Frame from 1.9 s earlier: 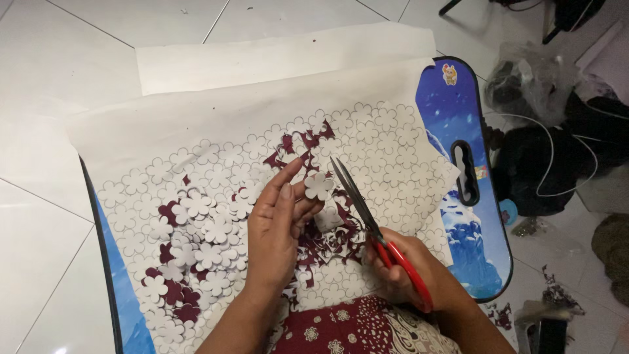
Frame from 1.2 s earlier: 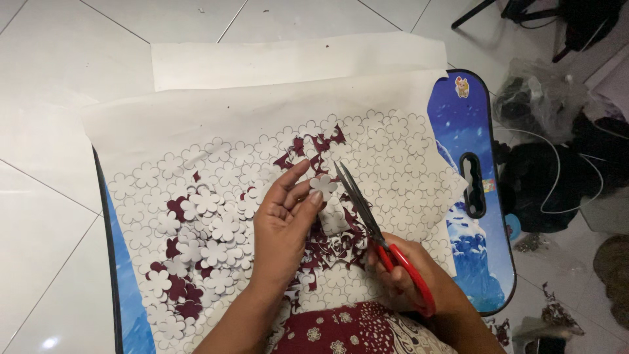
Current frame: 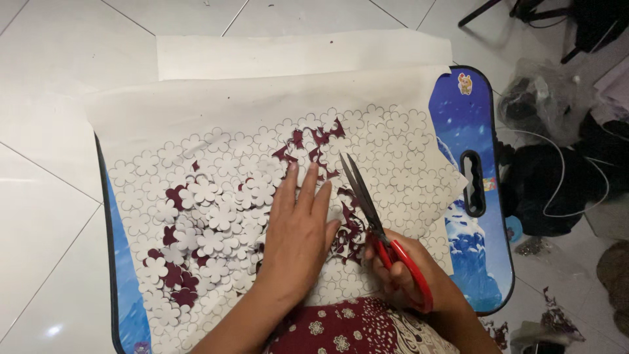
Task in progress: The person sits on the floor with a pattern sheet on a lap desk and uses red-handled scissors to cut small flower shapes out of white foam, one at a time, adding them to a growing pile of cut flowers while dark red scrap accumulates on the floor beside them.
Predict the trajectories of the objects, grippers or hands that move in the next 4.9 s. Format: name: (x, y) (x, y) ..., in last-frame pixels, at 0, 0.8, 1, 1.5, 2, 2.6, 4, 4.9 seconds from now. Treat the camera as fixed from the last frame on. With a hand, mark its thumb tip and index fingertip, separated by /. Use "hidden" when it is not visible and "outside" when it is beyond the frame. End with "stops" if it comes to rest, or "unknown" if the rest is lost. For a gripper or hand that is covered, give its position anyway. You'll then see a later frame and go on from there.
red-handled scissors: (383, 238) (387, 229) (388, 226) (393, 223) (372, 240) (357, 239) (358, 255) (357, 256)
small white foam piece with flower outline: (334, 210) (334, 210) (334, 210) (334, 210) (334, 210) (322, 195) (333, 208) (334, 211)
left hand: (336, 219)/(325, 180) (295, 188)/(278, 152) (322, 218)/(316, 179) (278, 196)/(267, 159) (328, 202)/(326, 180) (317, 207)/(323, 190) (327, 224)/(317, 204) (326, 224)/(316, 201)
right hand: (399, 260)/(366, 259) (393, 238)/(375, 250) (397, 235)/(377, 248) (404, 232)/(380, 244) (377, 267)/(362, 256) (353, 271)/(353, 254) (362, 305)/(344, 233) (373, 306)/(336, 244)

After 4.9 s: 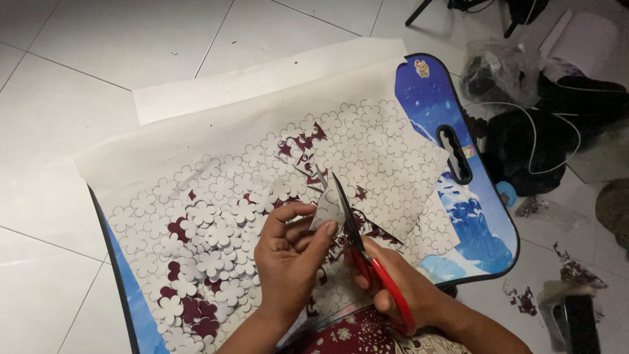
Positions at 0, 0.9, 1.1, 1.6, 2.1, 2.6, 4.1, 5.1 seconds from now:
red-handled scissors: (364, 253) (366, 259) (368, 260) (372, 269) (373, 270) (367, 258) (374, 265) (378, 267)
small white foam piece with flower outline: (330, 209) (341, 215) (344, 215) (344, 229) (343, 228) (335, 212) (348, 234) (353, 229)
left hand: (327, 230)/(313, 210) (332, 235)/(312, 199) (330, 235)/(308, 191) (322, 242)/(303, 184) (320, 237)/(298, 179) (342, 237)/(328, 213) (345, 243)/(332, 209) (329, 237)/(318, 211)
right hand: (390, 294)/(342, 249) (401, 297)/(354, 270) (401, 301)/(367, 281) (400, 318)/(385, 289) (399, 319)/(379, 287) (397, 297)/(340, 259) (406, 307)/(356, 266) (421, 315)/(391, 293)

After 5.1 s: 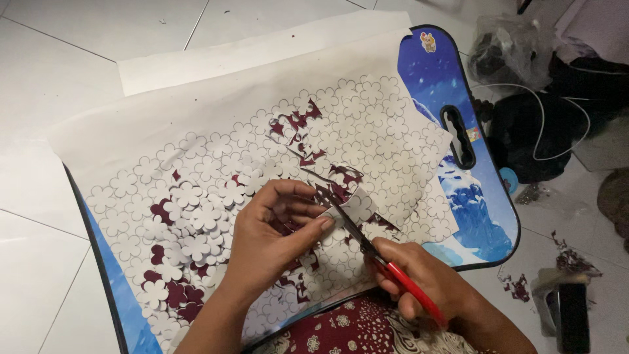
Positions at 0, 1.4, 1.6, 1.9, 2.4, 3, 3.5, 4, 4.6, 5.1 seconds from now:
small white foam piece with flower outline: (349, 213) (343, 215) (343, 215) (340, 212) (330, 207) (318, 208) (330, 216) (334, 217) (347, 220) (345, 221)
left hand: (323, 222)/(312, 194) (342, 227)/(323, 193) (341, 227)/(321, 193) (335, 225)/(316, 185) (325, 219)/(307, 182) (317, 212)/(296, 176) (328, 224)/(311, 186) (326, 220)/(309, 181) (345, 234)/(329, 198) (348, 232)/(337, 215)
right hand: (415, 303)/(386, 279) (405, 293)/(355, 245) (405, 293)/(359, 254) (406, 295)/(368, 267) (411, 298)/(387, 276) (404, 302)/(383, 277) (403, 306)/(382, 277) (405, 307)/(384, 276) (403, 306)/(351, 253) (397, 296)/(346, 247)

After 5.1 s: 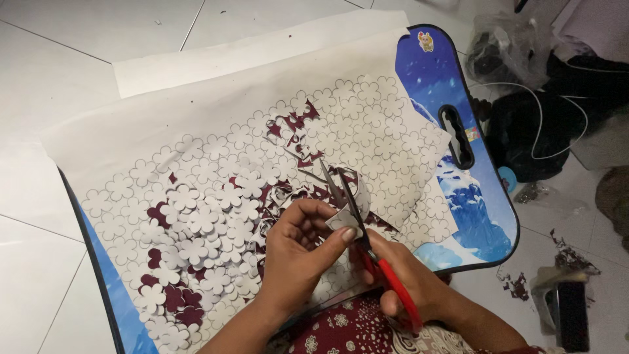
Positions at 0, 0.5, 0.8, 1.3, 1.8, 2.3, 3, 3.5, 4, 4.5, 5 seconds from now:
red-handled scissors: (369, 251) (374, 256) (375, 257) (376, 257) (377, 258) (375, 255) (374, 253) (378, 251) (379, 258) stops
small white foam piece with flower outline: (344, 222) (346, 236) (345, 234) (337, 223) (327, 217) (325, 214) (328, 215) (321, 210) (335, 219) stops
left hand: (347, 233)/(335, 216) (344, 235)/(340, 224) (344, 234)/(341, 220) (333, 227)/(326, 204) (326, 220)/(315, 202) (328, 220)/(315, 195) (333, 222)/(319, 195) (329, 217)/(323, 185) (338, 231)/(316, 178) (340, 233)/(319, 181) (334, 229)/(314, 177)
right hand: (397, 297)/(345, 248) (399, 303)/(355, 262) (405, 300)/(361, 266) (406, 305)/(380, 277) (406, 309)/(387, 278) (398, 308)/(381, 273) (389, 302)/(375, 273) (394, 291)/(365, 260) (397, 305)/(361, 260) (399, 307)/(368, 266) (404, 310)/(382, 277)

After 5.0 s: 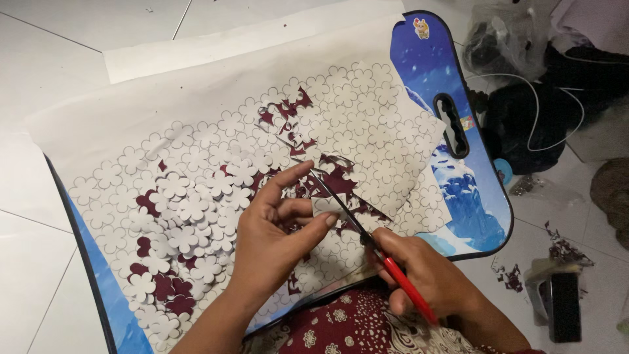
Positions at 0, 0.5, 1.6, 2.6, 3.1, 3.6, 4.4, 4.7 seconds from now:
small white foam piece with flower outline: (327, 208) (331, 213) (332, 212) (344, 213) (344, 211) (348, 226) (340, 222) (333, 217)
left hand: (328, 219)/(308, 167) (332, 221)/(303, 164) (330, 220)/(305, 162) (344, 224)/(340, 224) (342, 220)/(338, 215) (346, 228)/(339, 212) (338, 225)/(330, 204) (333, 220)/(322, 201)
right hand: (397, 300)/(377, 268) (399, 304)/(359, 255) (400, 305)/(380, 268) (396, 287)/(342, 239) (396, 283)/(353, 253) (401, 297)/(347, 234) (407, 295)/(364, 265) (413, 294)/(376, 276)

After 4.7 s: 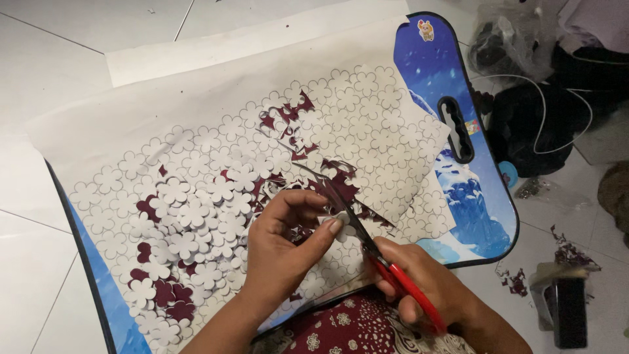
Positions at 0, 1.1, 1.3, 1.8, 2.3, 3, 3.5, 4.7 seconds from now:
red-handled scissors: (377, 256) (375, 256) (376, 255) (377, 255) (377, 257) (377, 256) (379, 258) (367, 248)
left hand: (335, 224)/(324, 204) (345, 231)/(326, 209) (343, 230)/(325, 205) (334, 222)/(316, 189) (337, 226)/(319, 191) (328, 219)/(305, 177) (326, 214)/(306, 176) (346, 225)/(325, 190)
right hand: (416, 301)/(379, 280) (402, 309)/(358, 258) (406, 303)/(364, 266) (412, 305)/(385, 278) (404, 301)/(361, 265) (412, 307)/(388, 280) (409, 310)/(393, 280) (397, 292)/(339, 247)

